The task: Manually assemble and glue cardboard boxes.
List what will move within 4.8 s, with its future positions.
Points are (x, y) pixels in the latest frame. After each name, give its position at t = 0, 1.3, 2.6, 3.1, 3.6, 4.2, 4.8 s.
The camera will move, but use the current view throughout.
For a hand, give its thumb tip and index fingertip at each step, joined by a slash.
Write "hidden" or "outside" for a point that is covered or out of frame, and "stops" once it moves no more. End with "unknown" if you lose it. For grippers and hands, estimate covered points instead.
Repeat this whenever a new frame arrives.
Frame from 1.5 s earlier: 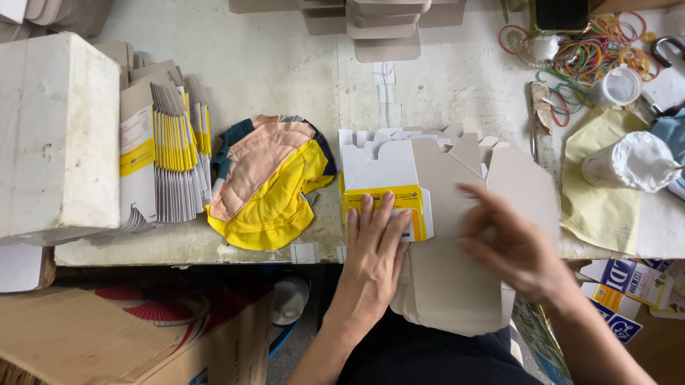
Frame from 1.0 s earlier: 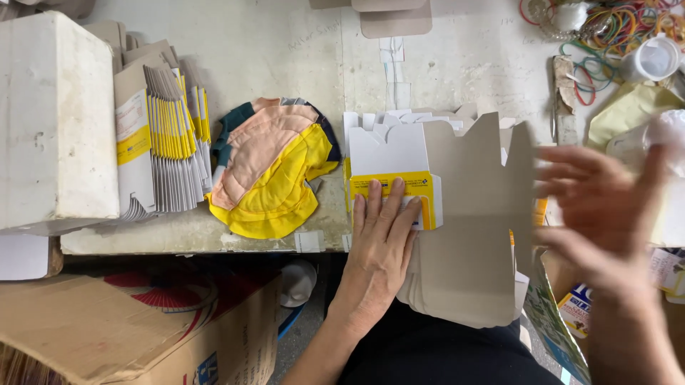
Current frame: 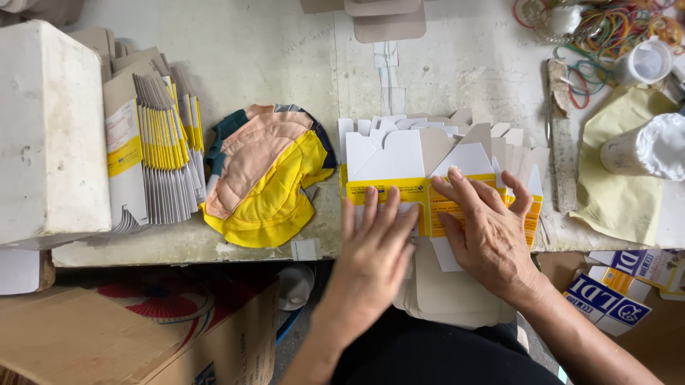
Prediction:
yellow, peach and teal cloth pad: (268, 175) (279, 242) (236, 210) stops
yellow and white carton blank: hidden hidden outside hidden hidden (406, 215) (426, 216)
left hand: (398, 241)/(401, 202) (306, 252)/(300, 215) (449, 237)/(436, 180) (445, 238)/(431, 180) (443, 240)/(428, 189) (407, 243)/(401, 213) (369, 242)/(357, 189)
right hand: (444, 216)/(453, 175) (448, 217)/(477, 160) outside unknown

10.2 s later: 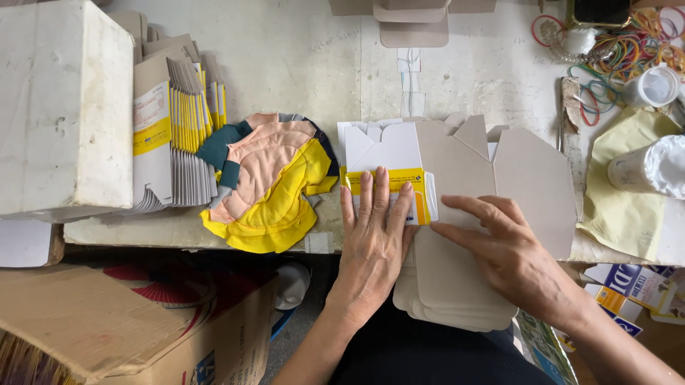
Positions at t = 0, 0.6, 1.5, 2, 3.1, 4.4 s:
yellow, peach and teal cloth pad: (268, 182) (268, 182) (268, 182) (260, 165) (359, 192) (266, 131)
yellow and white carton blank: (441, 201) (447, 204) (428, 196) (432, 198) (442, 204) (422, 220)
stack of folded cartons: (439, 225) (439, 225) (439, 225) (439, 225) (439, 225) (412, 224)
left hand: (417, 228)/(404, 185) (417, 232)/(408, 190) (419, 232)/(410, 186) (294, 179)/(284, 139) (410, 213)/(416, 170) (378, 212)/(355, 168)
right hand: (476, 242)/(434, 218) (591, 226)/(616, 180) (444, 220)/(454, 176) (445, 218)/(463, 159) (447, 219)/(470, 161) (451, 223)/(532, 157)

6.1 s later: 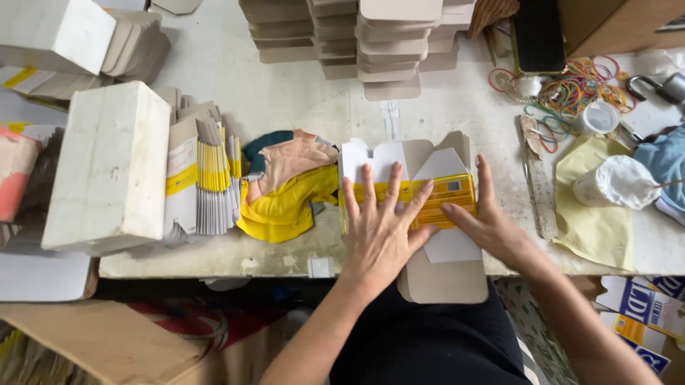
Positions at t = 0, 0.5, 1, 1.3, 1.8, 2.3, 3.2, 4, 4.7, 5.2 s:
yellow and white carton blank: hidden (391, 9) (419, 105) (439, 177) (426, 217) (422, 214) (437, 213) (438, 217) (440, 215) (448, 218)
left hand: (435, 231)/(429, 182) (443, 240)/(436, 187) (440, 240)/(433, 189) (434, 232)/(425, 190) (414, 246)/(405, 222) (360, 261)/(348, 222) (414, 244)/(397, 197) (416, 241)/(401, 201) stops
right hand: (448, 205)/(488, 152) (410, 35)/(441, 5) unknown

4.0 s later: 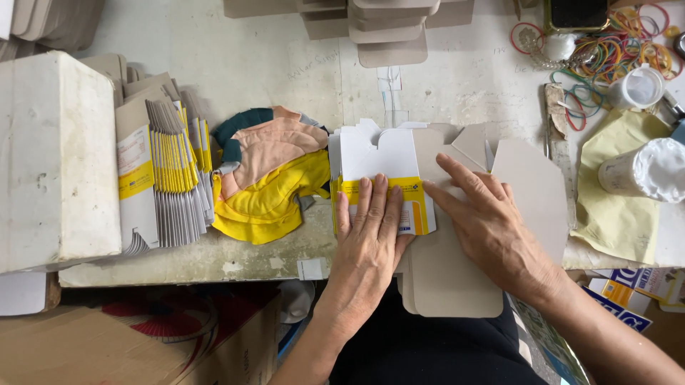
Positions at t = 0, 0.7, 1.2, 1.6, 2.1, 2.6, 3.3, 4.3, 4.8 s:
yellow and white carton blank: (439, 209) (441, 207) (451, 211) (456, 210) (451, 208) (444, 207) (446, 206) (428, 201) (418, 203)
left hand: (412, 234)/(395, 189) (415, 235)/(395, 187) (413, 233)/(396, 186) (414, 235)/(401, 186) (412, 229)/(395, 185) (414, 230)/(395, 187) (417, 232)/(396, 186) (418, 236)/(400, 183) (433, 238)/(424, 199)
right hand: (459, 216)/(429, 185) (469, 249)/(434, 222) (603, 236)/(584, 203) outside (462, 207)/(429, 180) (468, 217)/(430, 187) (478, 253)/(435, 219) (447, 212)/(462, 162) (454, 191)/(450, 128)

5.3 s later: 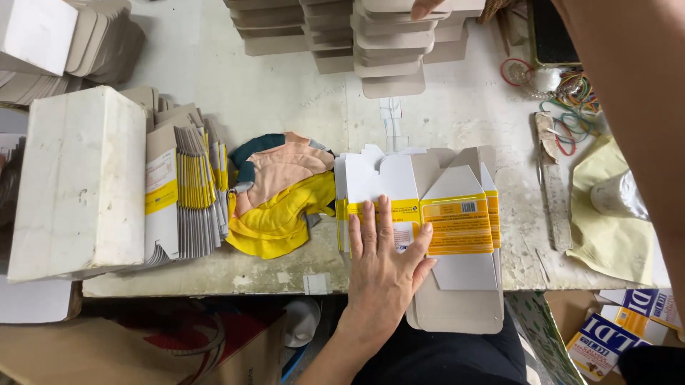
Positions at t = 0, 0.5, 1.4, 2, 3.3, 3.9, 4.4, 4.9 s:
yellow and white carton blank: (396, 5) (429, 55) (425, 222) (438, 223) (434, 221) (460, 242) (455, 241) (452, 243)
left hand: (436, 263)/(426, 223) (432, 262)/(424, 225) (352, 273)/(345, 238) (395, 251)/(385, 208) (404, 251)/(400, 207) (413, 269)/(418, 227) (416, 268)/(418, 228) (419, 269)/(403, 225)
right hand: (441, 32)/outside (488, 151)/(461, 121) (430, 253)/(446, 200) (425, 260)/(458, 193) (423, 257)/(446, 198) (676, 245)/(655, 213) (643, 232)/(646, 197) (458, 238)/(440, 218)

